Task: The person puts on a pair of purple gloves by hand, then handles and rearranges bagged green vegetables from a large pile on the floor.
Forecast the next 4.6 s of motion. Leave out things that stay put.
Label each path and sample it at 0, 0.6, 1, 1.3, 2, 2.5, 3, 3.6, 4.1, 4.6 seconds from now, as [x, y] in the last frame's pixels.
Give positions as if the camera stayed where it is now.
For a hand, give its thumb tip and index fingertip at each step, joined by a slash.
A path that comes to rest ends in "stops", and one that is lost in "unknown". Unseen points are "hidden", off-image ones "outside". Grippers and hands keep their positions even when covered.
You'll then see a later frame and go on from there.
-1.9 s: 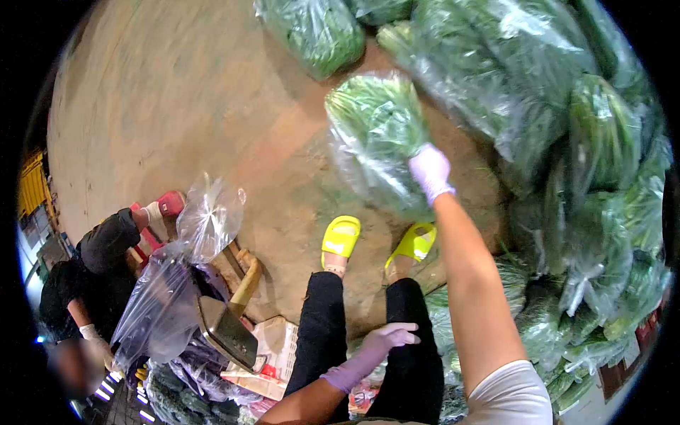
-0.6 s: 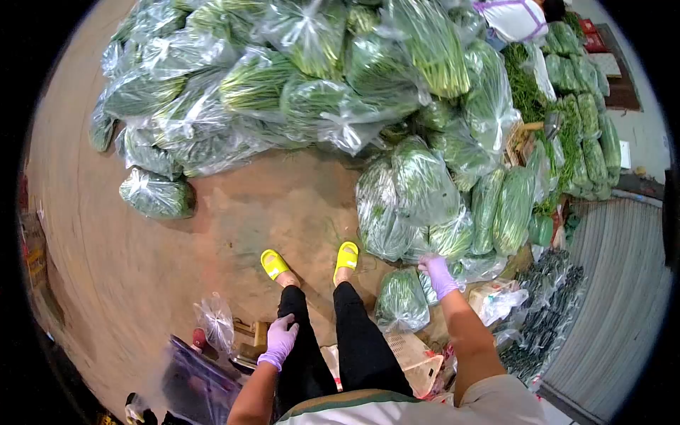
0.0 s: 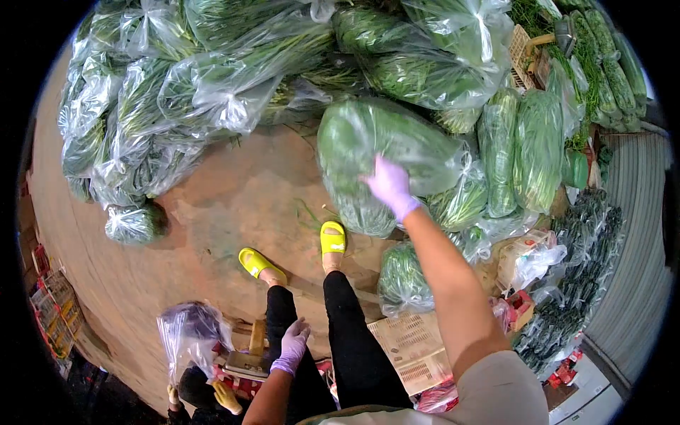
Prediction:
knotted bag of green stalks: [388, 149] [293, 316] [215, 232] [220, 205] [220, 205] [220, 205] [220, 205] [201, 214] [193, 217] [193, 217]
large bag of long greens: [361, 209] [361, 209] [361, 209] [361, 209] [330, 181] [247, 249] [300, 176] [266, 188] [261, 185] [261, 185]
round bag of long greens: hidden hidden hidden hidden hidden [339, 138] [339, 138] [339, 138] [357, 142] [320, 201]
left hand: [308, 328]/[303, 318] [219, 306]/[236, 305] [187, 289]/[181, 261] [228, 274]/[220, 259] [275, 260]/[267, 255] [212, 259]/[233, 253] [225, 244]/[210, 256] [210, 255]/[202, 250] [213, 282]/[201, 277] [270, 274]/[271, 272]
right hand: [364, 180]/[379, 165] [275, 345]/[268, 327] [268, 318]/[265, 313] [307, 264]/[317, 256] [343, 217]/[352, 201] [294, 260]/[288, 258] [333, 204]/[338, 187] [284, 218]/[290, 211] [353, 131]/[368, 135] [350, 194]/[351, 196]

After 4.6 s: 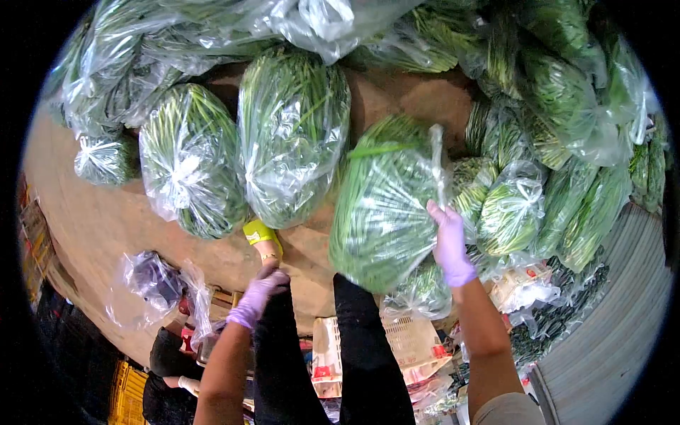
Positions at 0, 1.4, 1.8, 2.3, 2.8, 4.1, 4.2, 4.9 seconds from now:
round bag of long greens: [388, 202] [399, 143] stops
knotted bag of pale green stalks: [512, 207] [516, 216] [441, 298] [197, 224] [210, 147] [201, 163] stops
bag of leafy greens: [416, 295] [416, 295] [416, 295] [416, 295] [416, 295] [413, 248] [379, 182] [375, 151]
bag of flat green leaves: [595, 218] [595, 218] [595, 218] [595, 218] [595, 218] [595, 218] [595, 218] [581, 240]
left hand: [278, 272]/[277, 262] [334, 274]/[330, 267] [353, 292]/[367, 292] [155, 246]/[175, 230] [235, 203]/[206, 201] [352, 312]/[344, 273] [348, 276]/[334, 243] [322, 288]/[316, 274]
right hand: [432, 203]/[425, 202] [513, 240]/[513, 239] [449, 360]/[461, 339] [284, 332]/[291, 310] [420, 329]/[437, 321] [465, 352]/[470, 320] [457, 268]/[458, 229] [528, 280]/[539, 283]

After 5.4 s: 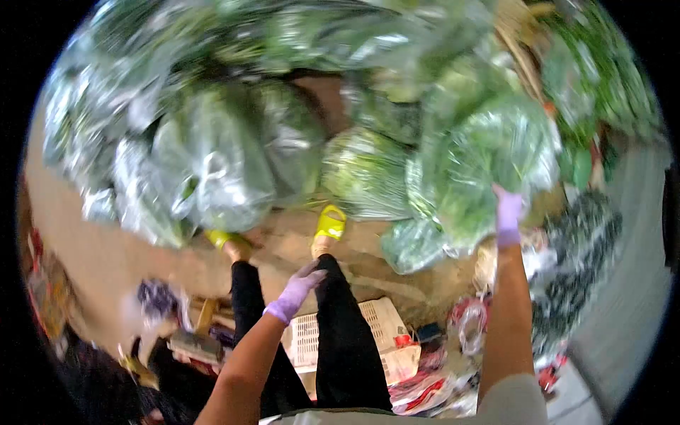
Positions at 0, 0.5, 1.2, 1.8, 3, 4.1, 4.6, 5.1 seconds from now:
bag of flat green leaves: [494, 170] [247, 268] [157, 166] [173, 175] [98, 239] [113, 234] [135, 228] [139, 229]
bag of thick pale stalks: [367, 173] [367, 173] [367, 173] [359, 173] [115, 234] [151, 210] stops
bag of long green shoots: hidden hidden hidden hidden hidden [86, 228] [86, 228] [101, 221]
left hand: [318, 274]/[315, 263] [198, 259]/[222, 257] [173, 208]/[149, 184] [176, 219]/[159, 196] [118, 273]/[130, 259] [129, 252]/[116, 256] [139, 232]/[136, 231] [137, 231]/[137, 229]
right hand: [493, 186]/[503, 190] [294, 295]/[310, 262] [178, 240]/[189, 220] [361, 183]/[378, 151] [70, 289]/[71, 273] [116, 208]/[117, 201] [99, 212]/[100, 200] [107, 202]/[107, 197]

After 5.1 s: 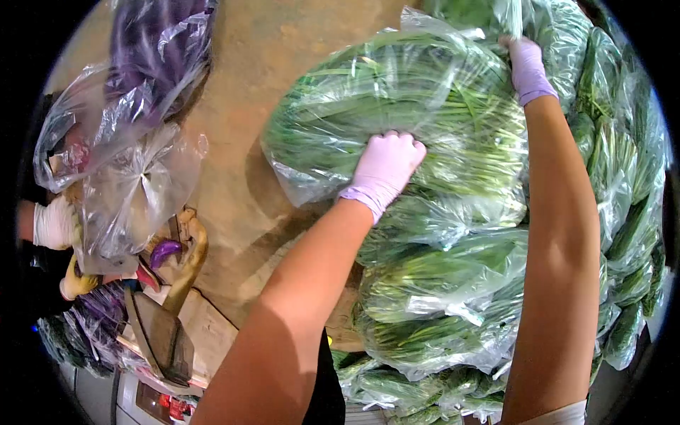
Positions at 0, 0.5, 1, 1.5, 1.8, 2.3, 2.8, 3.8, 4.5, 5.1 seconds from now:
bag of flat green leaves: [393, 117] [409, 99] [457, 120] [460, 124] [460, 124] [460, 124] [460, 124] [460, 124] [460, 124] hidden
bag of long green shoots: [494, 21] [560, 278] [488, 298] [503, 312] [535, 424] outside hidden hidden hidden hidden
long bag of green stalks: [400, 389] [400, 389] [400, 389] [400, 389] [400, 389] [400, 389] [405, 388] outside [494, 218] [474, 202]
left hand: [408, 156]/[409, 151] [407, 147]/[416, 130] [476, 167]/[477, 141] [431, 321]/[427, 275] [461, 394]/[457, 379] outside [366, 411]/[360, 403] outside [453, 288]/[398, 222] [427, 226]/[427, 193]
right hand: [495, 46]/[498, 45] [567, 368]/[569, 364] [460, 339]/[462, 331] [466, 344]/[465, 339] outside outside [396, 394]/[394, 398] outside [477, 318]/[498, 278] [439, 372]/[448, 360]

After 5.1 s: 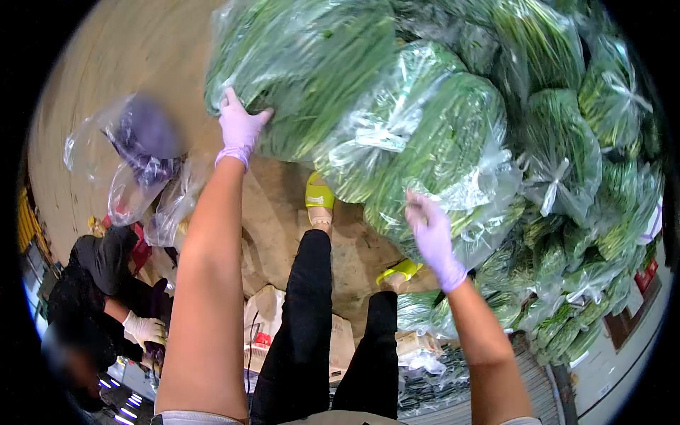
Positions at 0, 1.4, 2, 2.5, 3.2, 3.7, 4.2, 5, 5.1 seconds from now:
long bag of green stalks: [303, 69] hidden [278, 64] stops
wide bag of green stalks: hidden [478, 311] [491, 334] hidden [396, 103] [261, 56] stops
knotted bag of garlic scapes: [424, 315] [424, 315] [424, 315] [424, 315] [424, 315] [424, 315] [433, 308] [458, 324] [468, 318]
left hand: [264, 104]/[237, 95] [418, 294]/[412, 287] [442, 310]/[434, 300] outside/[379, 365] [335, 196]/[310, 166] [375, 269]/[368, 254] [399, 302]/[392, 291] [305, 276]/[300, 267] [289, 273]/[283, 263]
right hand: [410, 212]/[411, 193] [454, 305]/[467, 300] [469, 352]/[477, 344] [506, 399]/[509, 400] [442, 266]/[443, 249] [418, 343]/[423, 338] [430, 311]/[427, 322] [451, 367]/[456, 357] [459, 372]/[468, 364]

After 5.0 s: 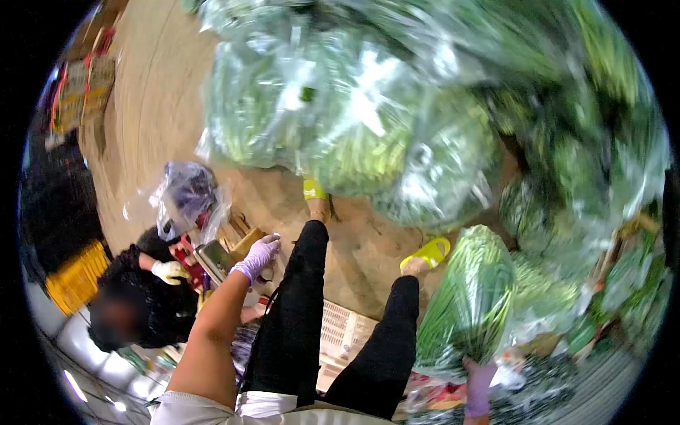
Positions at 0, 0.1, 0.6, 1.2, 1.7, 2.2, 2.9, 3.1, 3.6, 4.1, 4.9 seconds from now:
long bag of green stalks: [255, 101] [255, 101] [255, 101] [255, 101] [255, 101] [234, 92] [232, 98] [196, 105] [229, 110] [222, 104] [195, 97]
knotted bag of garlic scapes: [467, 297] [457, 276] [225, 126] [237, 107] [264, 102] [262, 110] stops
left hand: [278, 242]/[280, 239] [267, 242]/[269, 238] [201, 148]/[232, 140] [215, 151]/[225, 151] [216, 131]/[199, 123] [198, 108]/[193, 104] [207, 120]/[207, 121] [179, 121]/[176, 116] [237, 127]/[240, 120] [207, 148]/[217, 155] [190, 156]/[200, 152]
right hand: [464, 362]/[475, 349] [458, 365]/[476, 353] [374, 150]/[359, 93] [323, 117]/[324, 56] [293, 78]/[320, 71] [234, 33]/outside [237, 111]/[240, 90] [234, 109]/[237, 89] [236, 110]/[240, 90] [235, 109]/[238, 90] [232, 50]/[231, 21]

